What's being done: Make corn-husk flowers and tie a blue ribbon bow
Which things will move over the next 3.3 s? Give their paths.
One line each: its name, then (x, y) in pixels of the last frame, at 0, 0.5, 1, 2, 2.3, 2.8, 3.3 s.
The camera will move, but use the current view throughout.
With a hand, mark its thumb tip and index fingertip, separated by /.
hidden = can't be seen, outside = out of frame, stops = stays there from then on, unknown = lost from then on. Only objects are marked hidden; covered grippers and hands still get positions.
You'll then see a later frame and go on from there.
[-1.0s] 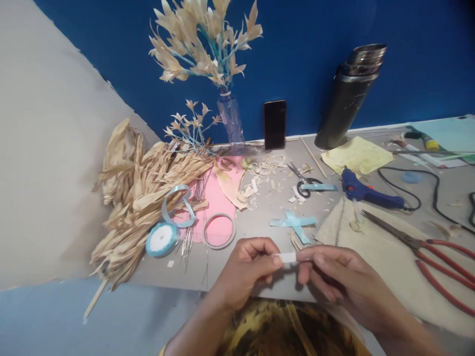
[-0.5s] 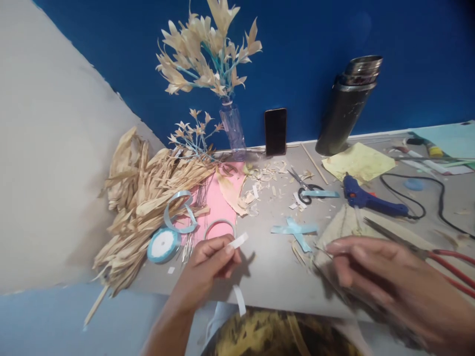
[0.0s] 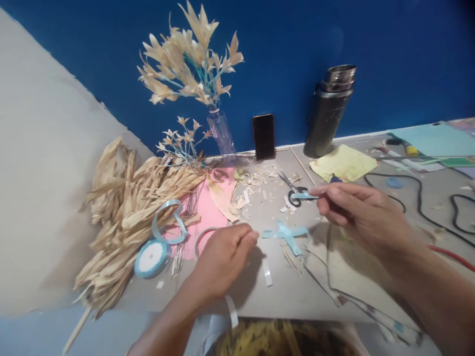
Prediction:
small corn-husk flower: (296, 178) (296, 178) (296, 178) (296, 178) (296, 178) (298, 181) (301, 187)
thin clear adhesive strip: (327, 213) (341, 178) (341, 182) (340, 177) (337, 172) (345, 168) (340, 174)
left hand: (255, 234)/(251, 254) (272, 212)/(268, 225) (266, 238)/(267, 240) (249, 230)/(252, 224) (266, 229)/(267, 237) (294, 174)/(299, 175) (309, 180)/(299, 189)

